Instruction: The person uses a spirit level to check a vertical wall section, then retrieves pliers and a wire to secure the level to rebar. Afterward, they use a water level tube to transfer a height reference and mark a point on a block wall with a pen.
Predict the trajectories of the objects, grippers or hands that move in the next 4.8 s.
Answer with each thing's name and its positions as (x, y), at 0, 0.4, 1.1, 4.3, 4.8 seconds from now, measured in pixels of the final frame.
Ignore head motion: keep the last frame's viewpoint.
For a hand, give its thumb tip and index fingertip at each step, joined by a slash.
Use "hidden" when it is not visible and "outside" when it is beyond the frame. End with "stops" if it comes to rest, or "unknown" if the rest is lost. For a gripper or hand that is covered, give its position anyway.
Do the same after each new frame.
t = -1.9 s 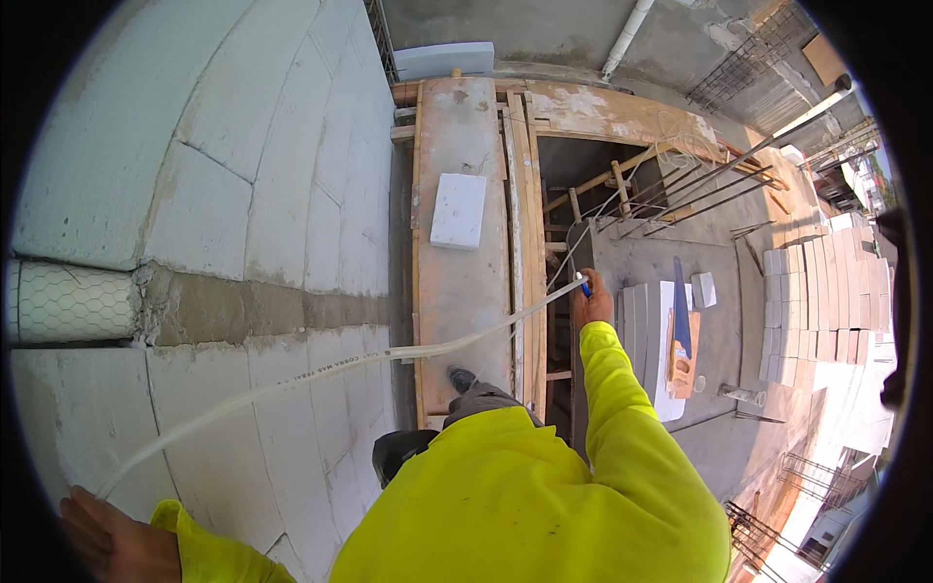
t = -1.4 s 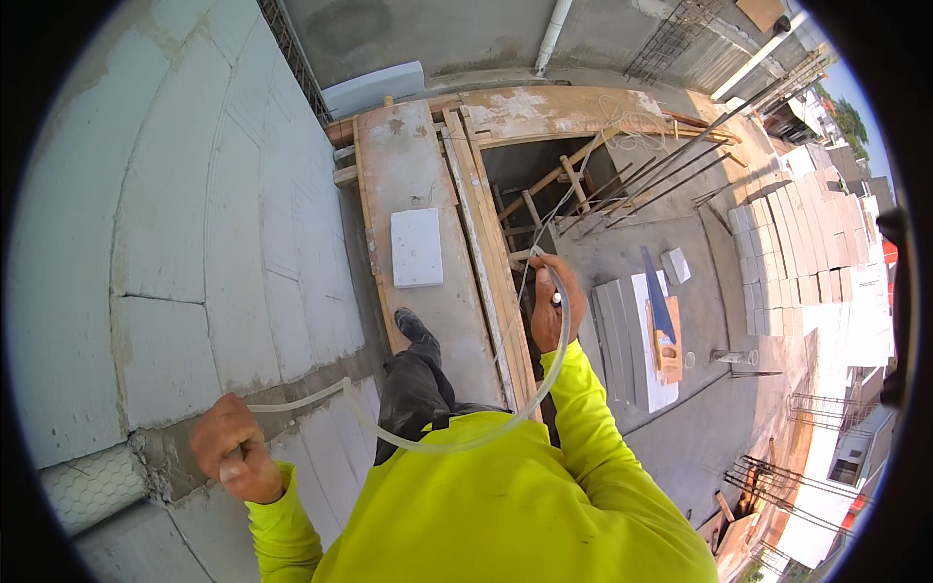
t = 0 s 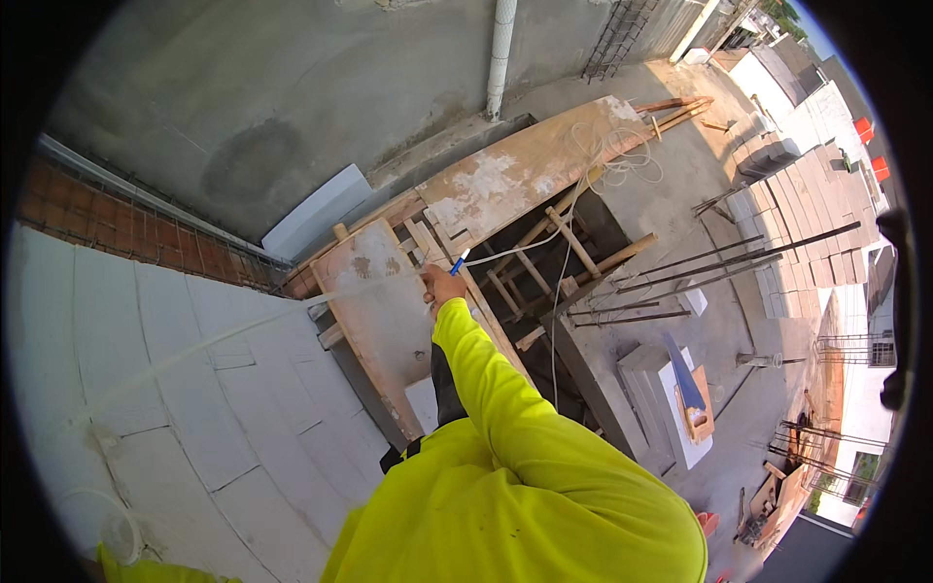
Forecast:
clear plastic water level tube: (328, 297) (419, 118) outside hidden hidden
blue marker pen with white cap: (458, 264) (452, 48) (482, 13) hidden outside
right hand: (437, 261)/(431, 276) (416, 54)/(416, 45) (459, 13)/outside unknown

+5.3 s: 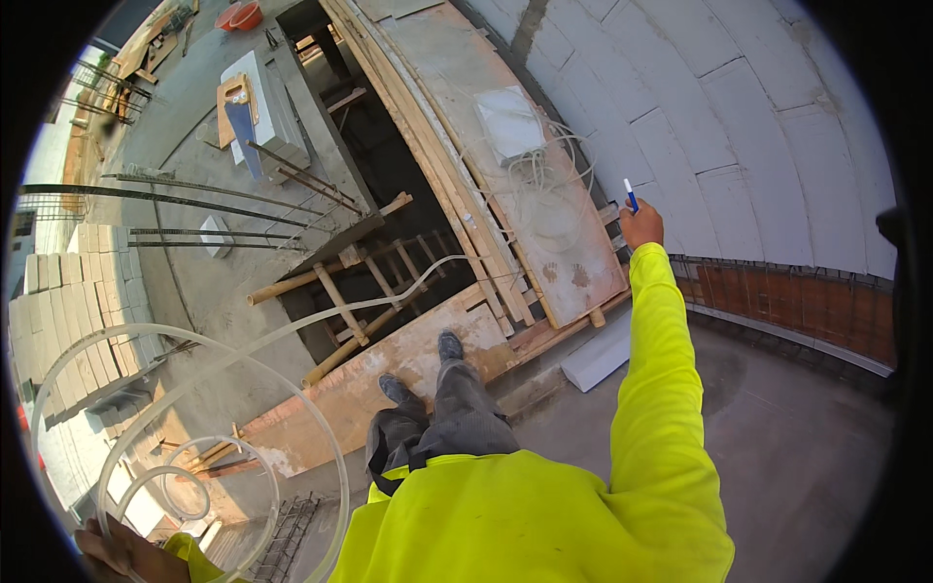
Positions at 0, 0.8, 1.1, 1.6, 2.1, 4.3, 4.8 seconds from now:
clear plastic water level tube: (350, 308) (707, 351) (644, 243) (718, 277) (759, 327) (632, 265) (644, 244)
blue marker pen with white cap: (631, 195) (575, 481) (564, 490) (586, 484) (609, 444) (609, 320) (613, 334)
right hand: (623, 209)/(630, 205) (566, 477)/(568, 473) (560, 486)/(560, 484) (590, 477)/(583, 473) (614, 435)/(608, 429) (607, 314)/(596, 317) (617, 328)/(619, 329)

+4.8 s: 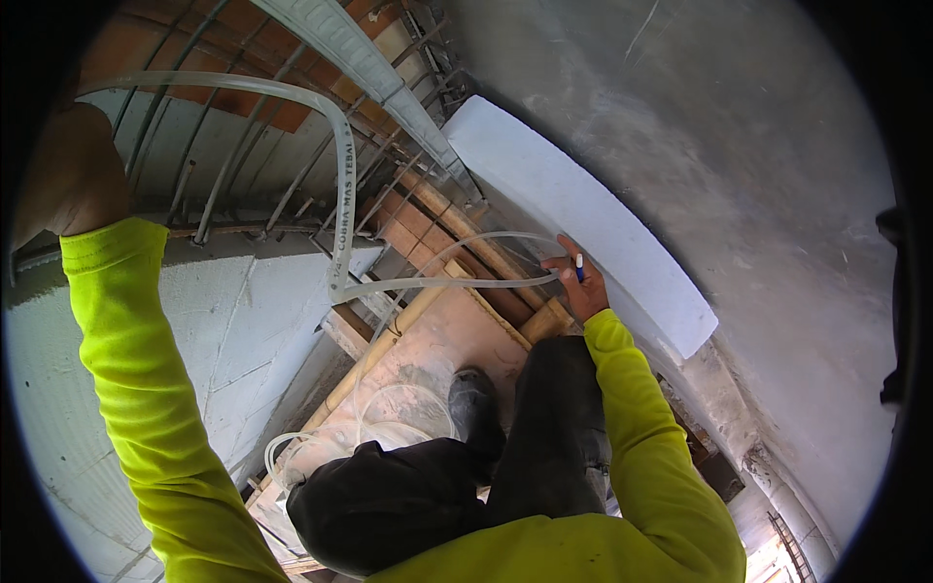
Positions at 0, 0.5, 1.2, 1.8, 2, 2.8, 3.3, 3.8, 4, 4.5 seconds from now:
clear plastic water level tube: (338, 291) (490, 251) (491, 208) (433, 112) (443, 114) (453, 122) (505, 133) (412, 118) (423, 121) (418, 129)
blue marker pen with white cap: (579, 267) (560, 265) (524, 262) (450, 153) (442, 156) (425, 147) (435, 146) (445, 145) stops
right hand: (562, 265)/(559, 240) (594, 305)/(599, 302) (486, 274)/(511, 224) (436, 149)/(444, 142) (425, 152)/(437, 140) (427, 154)/(428, 129) (423, 149)/(425, 127) (424, 140)/(430, 129) stops

